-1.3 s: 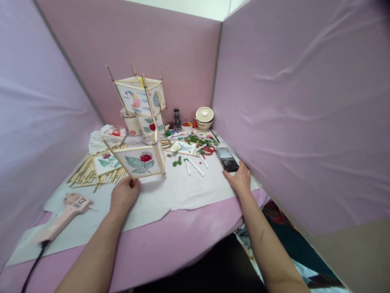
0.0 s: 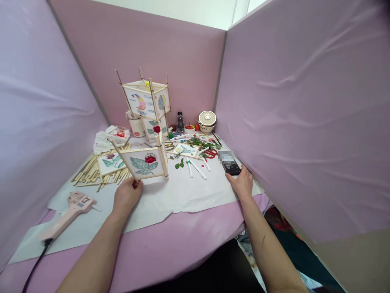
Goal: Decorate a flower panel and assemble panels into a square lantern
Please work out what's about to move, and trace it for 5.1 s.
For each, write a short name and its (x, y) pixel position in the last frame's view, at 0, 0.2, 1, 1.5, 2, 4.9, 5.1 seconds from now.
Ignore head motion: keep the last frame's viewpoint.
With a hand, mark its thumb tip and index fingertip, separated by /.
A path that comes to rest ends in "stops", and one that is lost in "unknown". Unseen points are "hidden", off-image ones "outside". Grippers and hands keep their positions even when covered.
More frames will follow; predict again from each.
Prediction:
joined two-panel lantern frame with red rose: (145, 162) (145, 162) (153, 156) (153, 158) (153, 158) (133, 167) (143, 166)
left hand: (142, 182)/(139, 186) (141, 182)/(139, 186) (142, 172)/(142, 175) (144, 166)/(147, 167) (145, 184)/(147, 174) (138, 180)/(138, 179) (140, 179)/(142, 179)
right hand: (228, 173)/(243, 165) (228, 172)/(242, 165) (174, 176)/(172, 168) (176, 173)/(176, 166) (175, 170)/(173, 168) unknown

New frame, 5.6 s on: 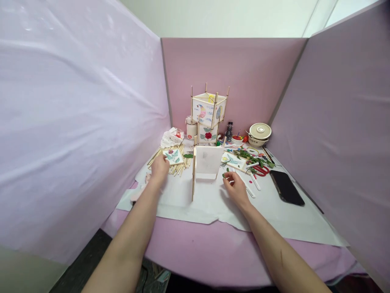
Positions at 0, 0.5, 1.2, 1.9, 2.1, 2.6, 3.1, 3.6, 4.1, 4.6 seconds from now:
joined two-panel lantern frame with red rose: (204, 164) (204, 164) (204, 164) (204, 164) (205, 163) (208, 155) (207, 152) (209, 148) (211, 148) (212, 149)
pink flower panel with stick frame: (173, 155) (173, 155) (147, 161) (232, 196) (226, 182) (228, 171) (223, 167) (217, 169) stops
left hand: (166, 162)/(167, 158) (165, 158)/(164, 156) (141, 191)/(121, 174) (202, 213)/(199, 202) (195, 198)/(190, 184) (204, 186)/(204, 172) (206, 186)/(204, 173) (201, 184)/(201, 174) (202, 184)/(202, 173) (198, 188)/(199, 174)
right hand: (226, 179)/(225, 176) (226, 181)/(224, 179) (233, 189)/(230, 181) (241, 194)/(241, 198) (236, 183)/(237, 187) (234, 172)/(235, 174) (230, 171)/(231, 174) (227, 174)/(229, 177) (229, 176)/(230, 179) (230, 178)/(230, 180)

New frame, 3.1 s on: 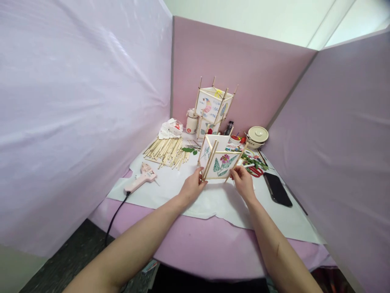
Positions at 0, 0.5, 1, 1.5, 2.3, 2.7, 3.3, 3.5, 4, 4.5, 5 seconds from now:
joined two-panel lantern frame with red rose: (211, 148) (213, 144) (215, 144) (217, 145) (217, 146) (217, 145) (221, 145) (221, 145) (208, 153) (209, 150) (213, 148)
pink flower panel with stick frame: (223, 164) (220, 165) (221, 166) (221, 166) (221, 169) (220, 169) (223, 169) (222, 168) (225, 167) (224, 166) (234, 164)
left hand: (206, 182)/(204, 169) (201, 179)/(202, 169) (202, 179)/(203, 169) (198, 183)/(199, 169) (198, 184)/(200, 169) (199, 185)/(199, 169) (213, 146)/(215, 145) (213, 145)/(211, 148) (218, 149)/(216, 152) (217, 148)/(213, 151) (219, 147)/(214, 149)
right hand: (232, 169)/(232, 173) (230, 172)/(230, 175) (231, 174)/(231, 177) (232, 176)/(232, 178) (231, 177)/(231, 181) (230, 179)/(230, 182) (230, 178)/(230, 181) (230, 177)/(229, 180) (231, 172)/(231, 174) (230, 171)/(229, 172) (252, 172)/(250, 172)

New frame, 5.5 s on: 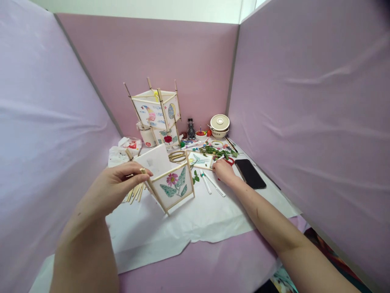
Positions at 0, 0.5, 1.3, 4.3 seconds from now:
pink flower panel with stick frame: (173, 187) (174, 185) (174, 181) (174, 179)
yellow flower panel with stick frame: (200, 160) (198, 152) (192, 155) (189, 154)
right hand: (215, 168)/(215, 171) (211, 165)/(211, 168) (203, 164)/(203, 166) (216, 180)/(218, 179)

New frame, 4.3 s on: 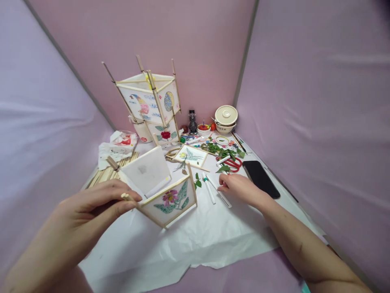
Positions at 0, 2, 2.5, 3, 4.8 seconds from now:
joined two-panel lantern frame with red rose: (144, 176) (141, 177) (139, 178) (135, 180) (126, 222)
pink flower panel with stick frame: (170, 203) (167, 204) (166, 205) (166, 207) (162, 231)
left hand: (133, 202)/(135, 202) (119, 209)/(129, 208) unknown
right hand: (221, 188)/(223, 186) (233, 153)/(231, 154) (232, 148)/(233, 149) (225, 144)/(225, 147) unknown

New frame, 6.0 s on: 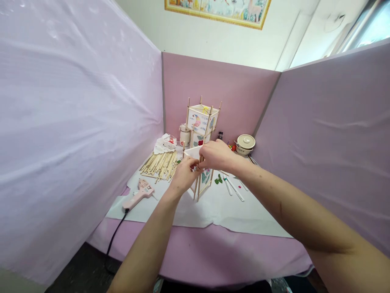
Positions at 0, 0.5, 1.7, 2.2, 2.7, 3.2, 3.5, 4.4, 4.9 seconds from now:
joined two-panel lantern frame with red rose: (193, 159) (200, 158) (194, 159) (195, 158) (196, 157) (196, 157) (196, 157) (198, 155) (200, 155)
small dark rubber band: (200, 163) (202, 165) (200, 154) (201, 154) (201, 156) (201, 157) (201, 157) (203, 161) (204, 165)
left hand: (202, 170)/(201, 169) (201, 170)/(202, 167) (199, 168)/(201, 165) (199, 168)/(201, 165) (200, 168)/(203, 164) (201, 167)/(200, 156) (203, 167)/(201, 157) stops
right hand: (202, 166)/(206, 163) (205, 166)/(206, 171) (201, 149)/(201, 153) (201, 145)/(203, 148) (203, 151)/(202, 153) (203, 154)/(201, 155) (202, 155)/(202, 156) (207, 156)/(204, 161) (208, 166)/(204, 169)

